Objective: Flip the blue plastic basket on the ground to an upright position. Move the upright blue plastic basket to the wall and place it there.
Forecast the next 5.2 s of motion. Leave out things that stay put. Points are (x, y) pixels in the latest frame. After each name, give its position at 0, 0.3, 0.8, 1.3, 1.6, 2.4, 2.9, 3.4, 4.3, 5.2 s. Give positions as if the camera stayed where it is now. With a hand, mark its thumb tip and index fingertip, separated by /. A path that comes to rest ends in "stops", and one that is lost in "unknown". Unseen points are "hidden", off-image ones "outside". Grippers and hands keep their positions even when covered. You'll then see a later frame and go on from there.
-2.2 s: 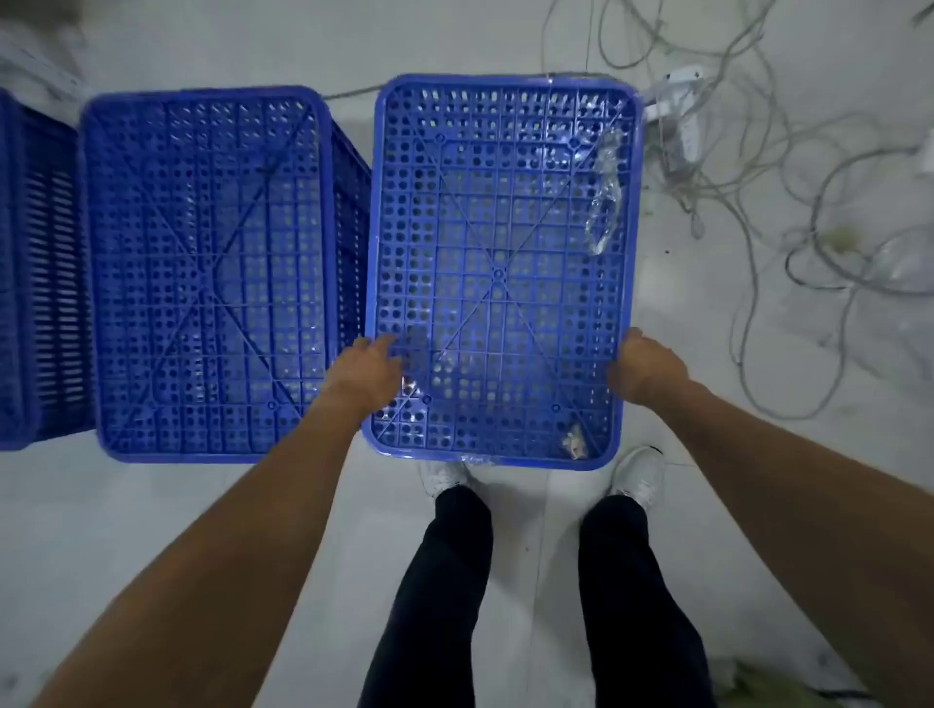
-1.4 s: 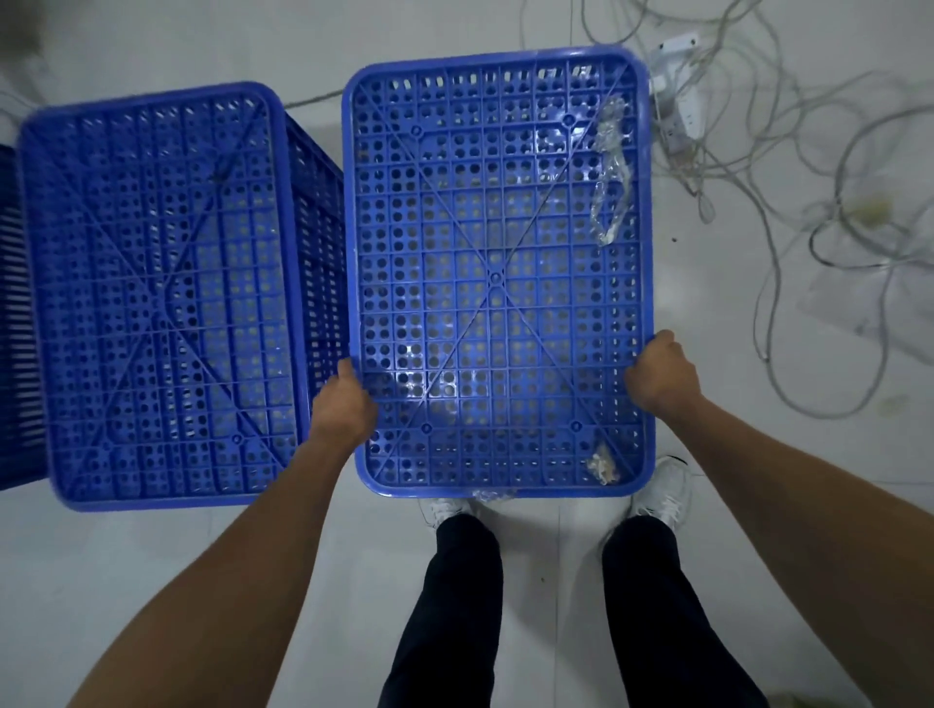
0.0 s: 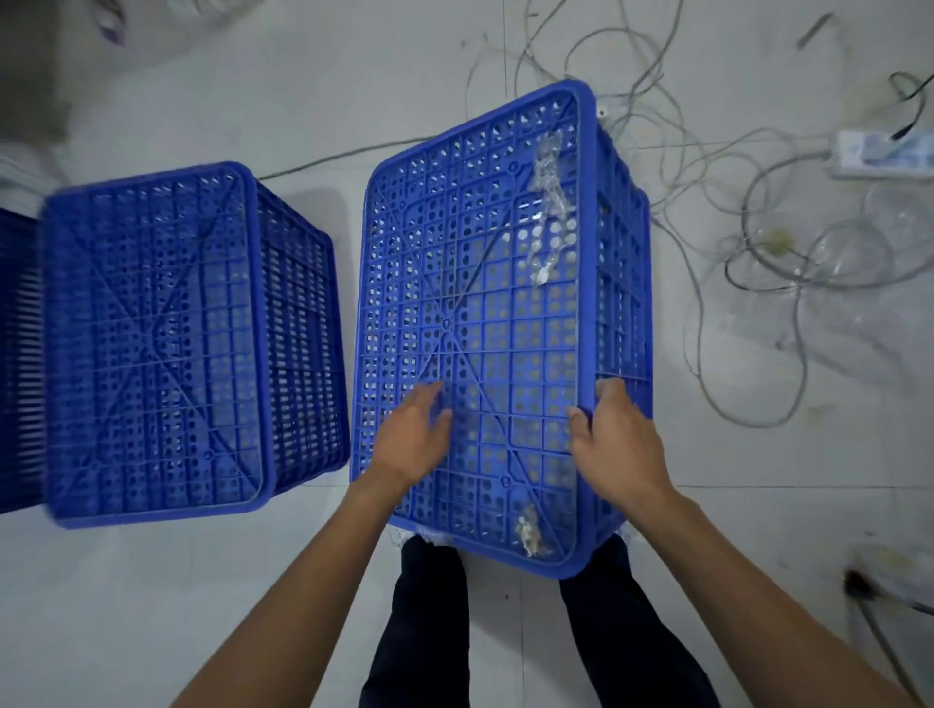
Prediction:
blue plastic basket: (499, 328) (470, 321) (439, 326) (471, 325) (489, 315) (543, 310) (535, 307) (506, 311) (457, 342) (444, 333)
left hand: (450, 408)/(439, 377) (476, 363)/(473, 351) (414, 374)/(390, 362) (408, 362)/(386, 355) (393, 346)/(377, 339) (439, 364)/(442, 368) (408, 389)/(405, 357) (408, 379)/(395, 369) (353, 375)/(337, 386) (330, 386)/(315, 375)
right hand: (576, 403)/(595, 403) (479, 399)/(503, 383) (522, 365)/(543, 342) (598, 383)/(599, 409) (624, 367)/(594, 392) (685, 372)/(664, 390) (671, 379)/(670, 429) (533, 403)/(541, 408) (469, 381)/(498, 373) (566, 316)/(579, 307)

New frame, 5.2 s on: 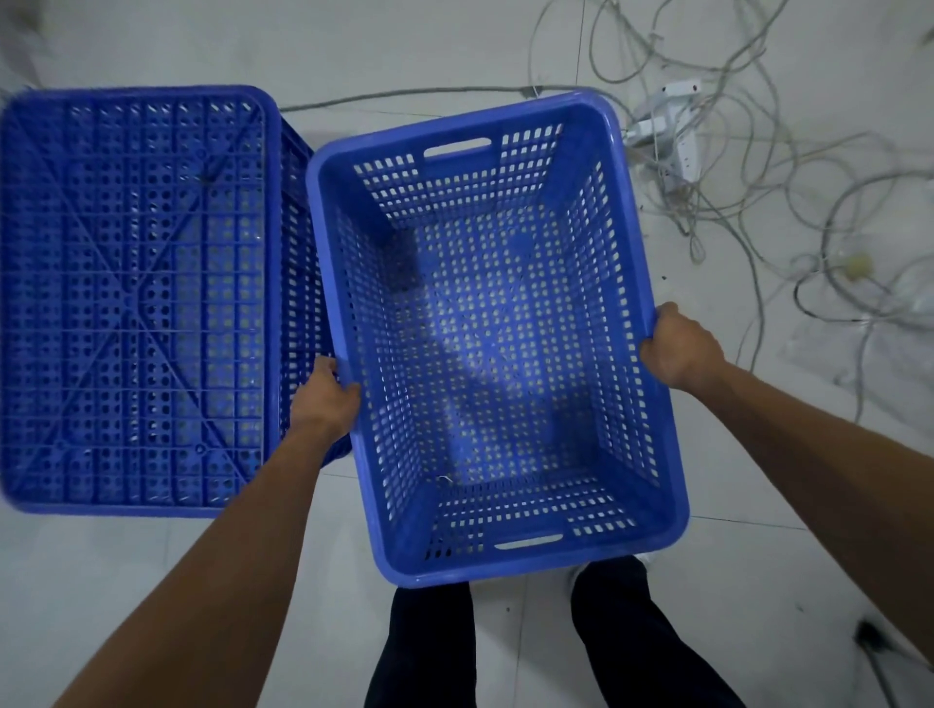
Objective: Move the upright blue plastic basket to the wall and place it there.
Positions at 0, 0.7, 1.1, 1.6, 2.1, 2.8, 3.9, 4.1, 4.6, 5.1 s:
blue plastic basket: (496, 339) (530, 362) (615, 491) outside hidden outside outside outside outside outside
left hand: (353, 385)/(335, 367) (354, 392)/(339, 366) (269, 477)/(220, 439) unknown
right hand: (647, 339)/(660, 329) (697, 357)/(719, 347) (931, 388)/outside unknown

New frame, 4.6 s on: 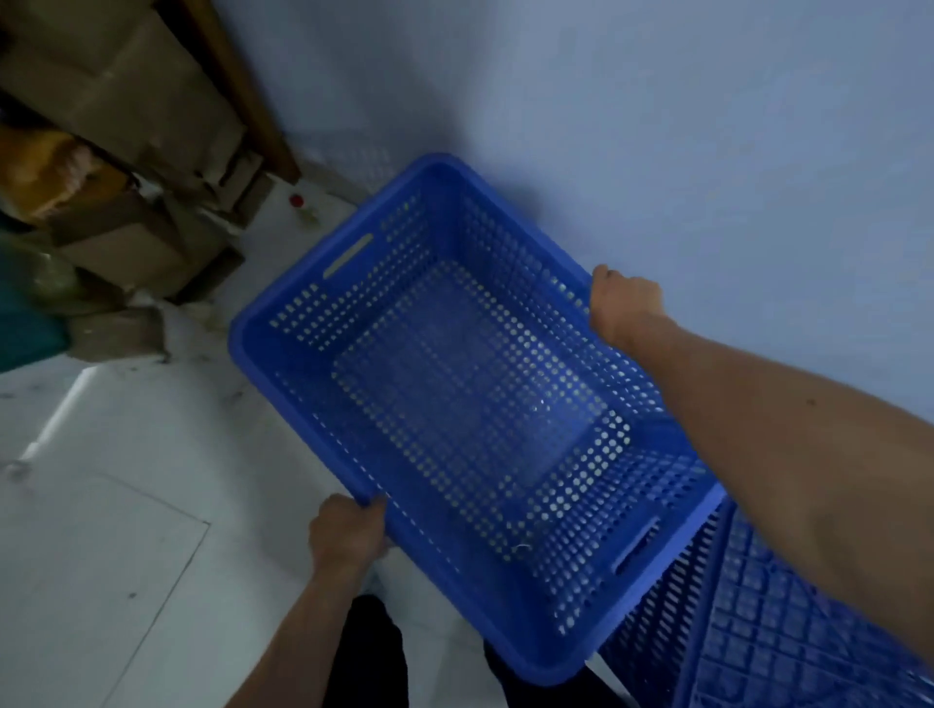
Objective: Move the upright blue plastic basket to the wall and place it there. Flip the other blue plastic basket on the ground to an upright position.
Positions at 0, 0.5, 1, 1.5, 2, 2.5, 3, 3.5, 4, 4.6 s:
blue plastic basket: (474, 409) (474, 392) (466, 393) (467, 380) (464, 376) (469, 357) (467, 345) (517, 301) stops
left hand: (385, 492)/(377, 520) (435, 493)/(446, 509) (438, 486)/(429, 518) (427, 492)/(414, 469) (423, 485)/(405, 468) (443, 460)/(423, 445) (437, 446)/(421, 426) (483, 498)/(470, 469) outside/(711, 642) outside
right hand: (604, 305)/(609, 282) (568, 274)/(572, 249) (536, 335)/(546, 283) (487, 541)/(470, 501) (498, 518)/(479, 480) (515, 503)/(517, 482) (514, 487)/(505, 474) (623, 559)/(610, 540) outside unknown

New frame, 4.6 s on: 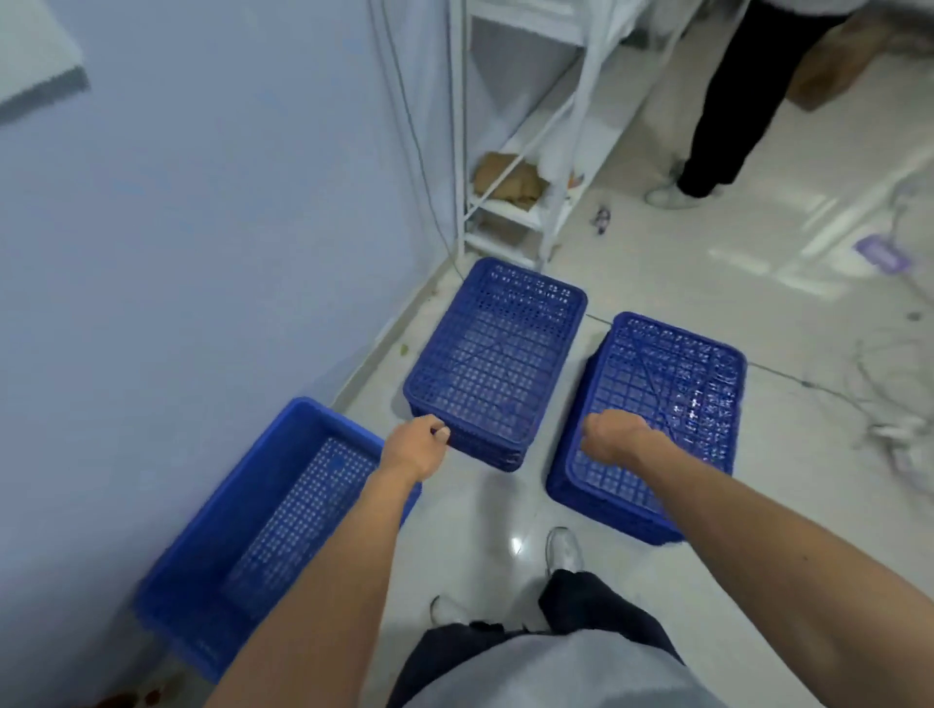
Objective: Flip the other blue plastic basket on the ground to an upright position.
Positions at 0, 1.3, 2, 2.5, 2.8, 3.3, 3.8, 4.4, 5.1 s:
blue plastic basket: (654, 423) (654, 423) (655, 416) (667, 425) (696, 437) (748, 463) (755, 452) (751, 429) (713, 421)
left hand: (441, 429)/(444, 440) (670, 411)/(660, 415) (593, 429)/(582, 409) (602, 439)/(595, 408) (630, 450)/(625, 423) (677, 459)/(676, 434) (709, 462)/(691, 449) (780, 474)/(765, 471) (687, 441)/(675, 430)
right hand: (588, 438)/(595, 435) (829, 500)/(817, 497) (733, 481)/(738, 481) (747, 480)/(751, 487) (779, 495)/(783, 501) (830, 536)/(835, 543) (845, 515)/(850, 523) (785, 459)/(790, 467) (773, 489)/(773, 505)

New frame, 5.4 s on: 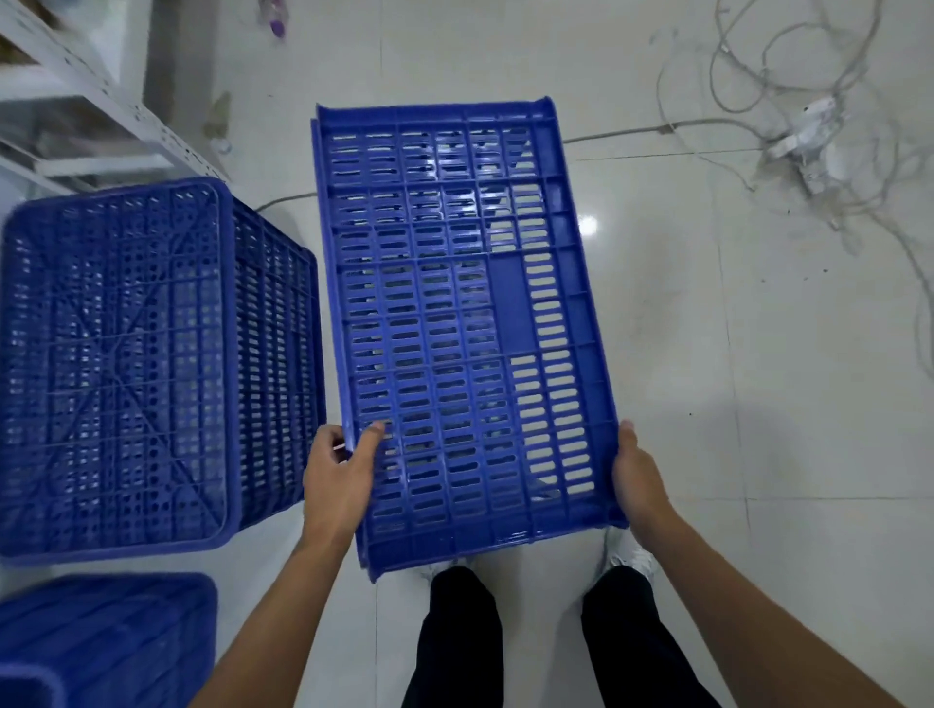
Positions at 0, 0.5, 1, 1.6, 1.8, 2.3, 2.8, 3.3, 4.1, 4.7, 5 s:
blue plastic basket: (467, 336) (510, 322) (583, 315) (564, 311) (548, 314) (499, 334) (479, 350) (474, 350) (481, 359) (557, 384) (635, 444)
left hand: (379, 419)/(362, 449) (438, 417)/(430, 442) (468, 401)/(478, 411) (432, 416)/(433, 421) (450, 404)/(430, 397) (451, 409)/(420, 404) (396, 438)/(382, 439) (399, 457)/(390, 457) (364, 413)/(353, 404) (366, 414)/(352, 402) (252, 499)/(219, 480)
right hand: (630, 417)/(590, 449) (694, 395)/(652, 426) (745, 417)/(700, 447) (672, 446)/(661, 464) (610, 451)/(606, 453) (434, 509)/(451, 492) (519, 413)/(535, 386) (598, 337)/(614, 321) (606, 330)/(623, 322) (743, 328)/(763, 324) outside

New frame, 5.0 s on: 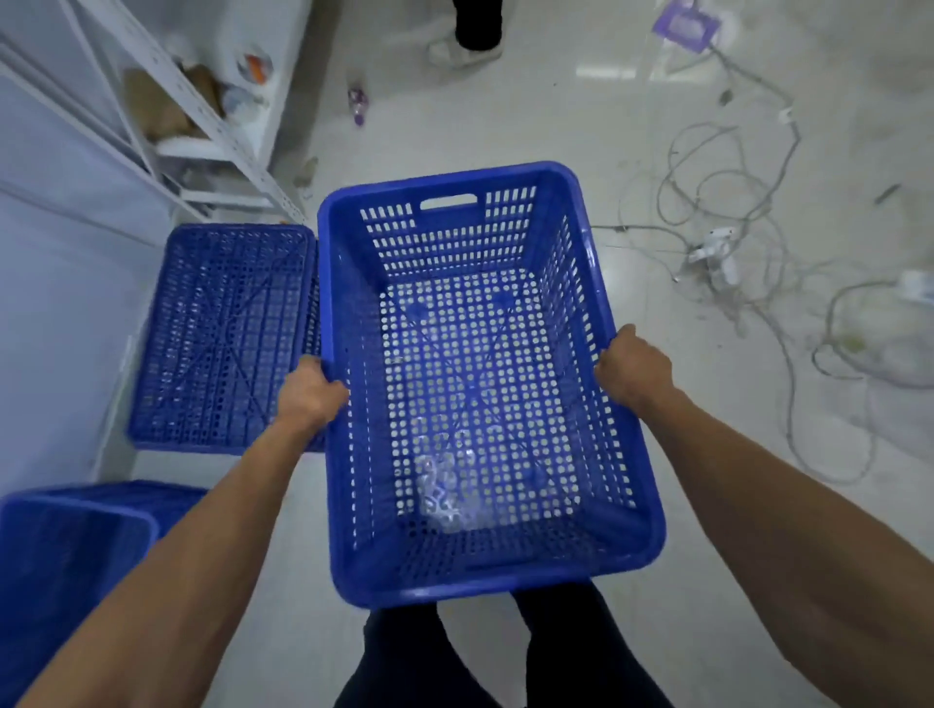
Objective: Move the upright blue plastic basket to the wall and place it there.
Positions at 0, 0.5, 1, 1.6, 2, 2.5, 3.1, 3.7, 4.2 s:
blue plastic basket: (482, 387) (333, 491) outside outside outside outside outside outside outside
left hand: (338, 384)/(325, 377) (86, 528)/(86, 544) outside outside outside outside outside outside outside
right hand: (606, 355)/(618, 353) (470, 346)/(489, 329) (88, 491)/(127, 450) outside outside outside outside outside outside

